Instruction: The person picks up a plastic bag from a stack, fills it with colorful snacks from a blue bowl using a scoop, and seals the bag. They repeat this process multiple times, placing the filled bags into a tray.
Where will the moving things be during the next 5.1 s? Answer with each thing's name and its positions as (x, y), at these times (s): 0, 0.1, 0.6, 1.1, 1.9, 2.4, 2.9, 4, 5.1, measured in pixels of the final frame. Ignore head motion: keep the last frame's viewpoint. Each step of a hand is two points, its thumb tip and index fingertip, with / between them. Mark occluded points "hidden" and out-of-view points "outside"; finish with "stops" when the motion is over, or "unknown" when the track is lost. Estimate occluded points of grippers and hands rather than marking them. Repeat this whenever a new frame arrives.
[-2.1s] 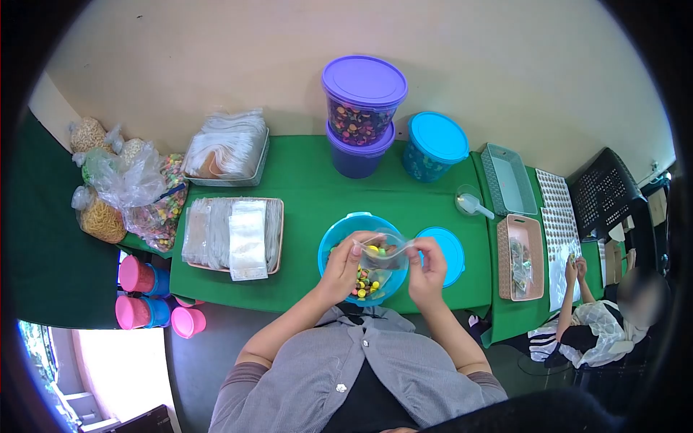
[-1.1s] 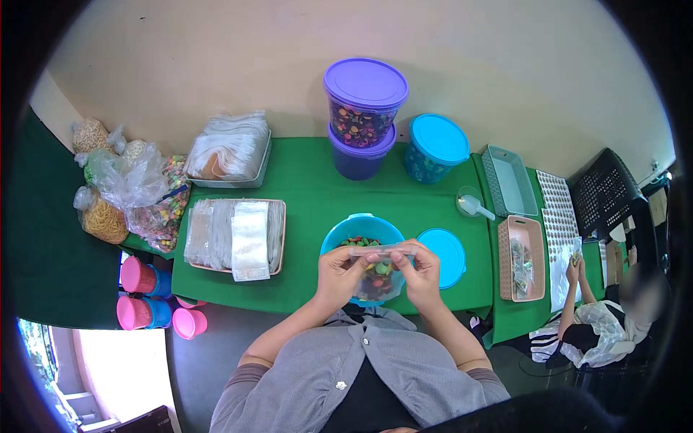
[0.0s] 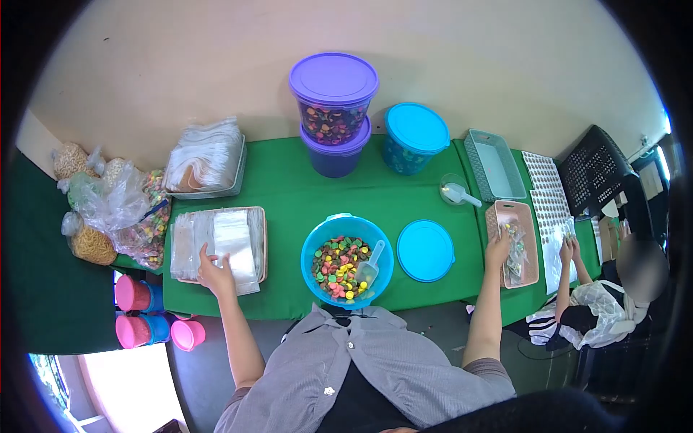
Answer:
empty clear plastic bag: hidden (207, 242) (321, 252) (309, 258) (303, 263) (330, 243) (330, 227) (295, 248) (183, 236)
left hand: (226, 257)/(211, 248) (216, 253)/(212, 250) (299, 258)/(296, 248) (319, 271)/(309, 265) (322, 290)/(324, 283) (356, 293)/(357, 288) (370, 268)/(396, 250) (197, 230)/(249, 152) (159, 285)/(166, 276)
right hand: (496, 234)/(502, 227) (488, 219)/(492, 210) (343, 257)/(338, 248) (345, 266)/(344, 248) (347, 275)/(342, 265) (384, 258)/(376, 252) (388, 262)/(384, 252) (362, 300)/(361, 303) (189, 248)/(187, 243)

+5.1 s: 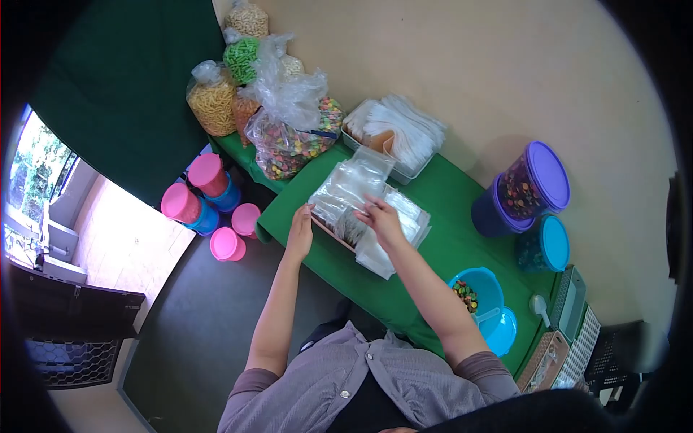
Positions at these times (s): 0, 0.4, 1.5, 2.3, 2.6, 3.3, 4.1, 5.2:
empty clear plastic bag: (353, 184) (340, 190) stops
small clear zip bag: (396, 229) (392, 227) (446, 266) (493, 287) (496, 303) (475, 327) (468, 263) (459, 265)
translucent plastic scoop: (483, 319) (483, 319) (483, 319) (483, 319) (483, 319) (483, 319) (467, 326) (457, 312)
left hand: (305, 209)/(310, 204) (307, 209)/(307, 204) (456, 258)/(446, 235) (498, 331)/(532, 318) (497, 324)/(524, 309) (513, 341)/(531, 321) (487, 273)/(489, 246) (476, 277)/(479, 251)
right hand: (368, 204)/(363, 196) (365, 220)/(380, 201) (472, 274)/(460, 270) (506, 334)/(505, 330) (512, 323)/(511, 324) (506, 297)/(493, 288) (479, 328)/(480, 326) (460, 314)/(457, 313)

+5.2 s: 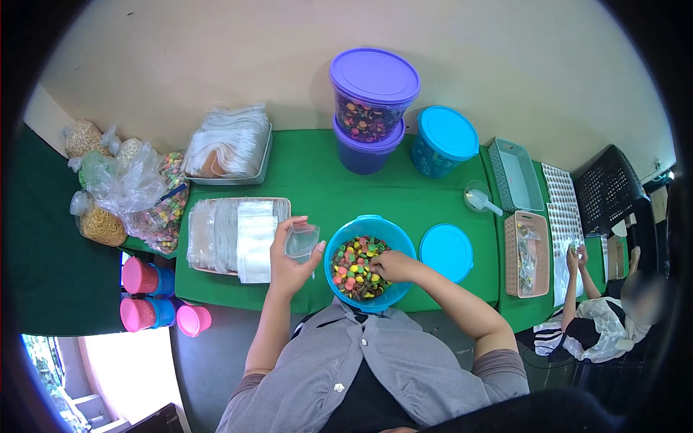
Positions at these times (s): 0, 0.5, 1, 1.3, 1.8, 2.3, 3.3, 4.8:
small clear zip bag: (302, 244) (330, 265) (343, 257) (367, 249) (383, 256) (382, 261) (377, 262) (398, 278)
translucent plastic scoop: (371, 270) (381, 262) (396, 247) (407, 238) (404, 243) (394, 253) (364, 280) (364, 280)
left hand: (322, 246)/(303, 220) (337, 279)/(337, 246) (376, 274)/(382, 233) (396, 265)/(394, 223) (396, 270)/(388, 233) (395, 272)/(388, 231) (373, 249)/(375, 241) (397, 264)/(400, 257)
right hand: (373, 272)/(372, 270) (399, 259)/(399, 257) (419, 243)/(419, 239) (436, 228)/(437, 212) (419, 239)/(415, 225) (415, 259)/(416, 241) (391, 260)/(392, 247) (410, 258)/(407, 252)

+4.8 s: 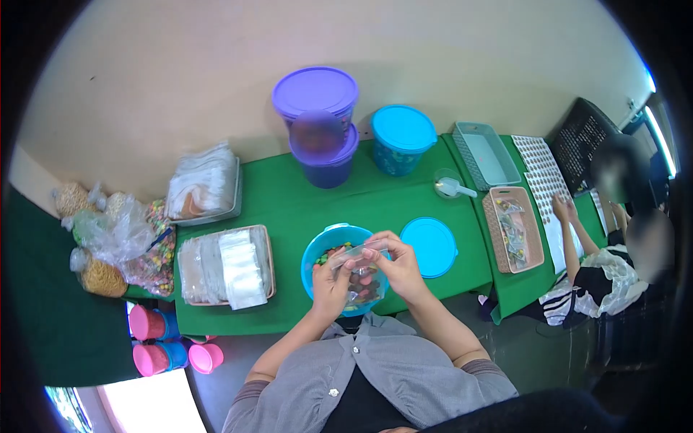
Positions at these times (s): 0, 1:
small clear zip bag: (361, 276) (509, 210)
left hand: (355, 263)/(361, 257) (302, 250)/(288, 240)
right hand: (365, 255)/(364, 251) (509, 222)/(512, 220)

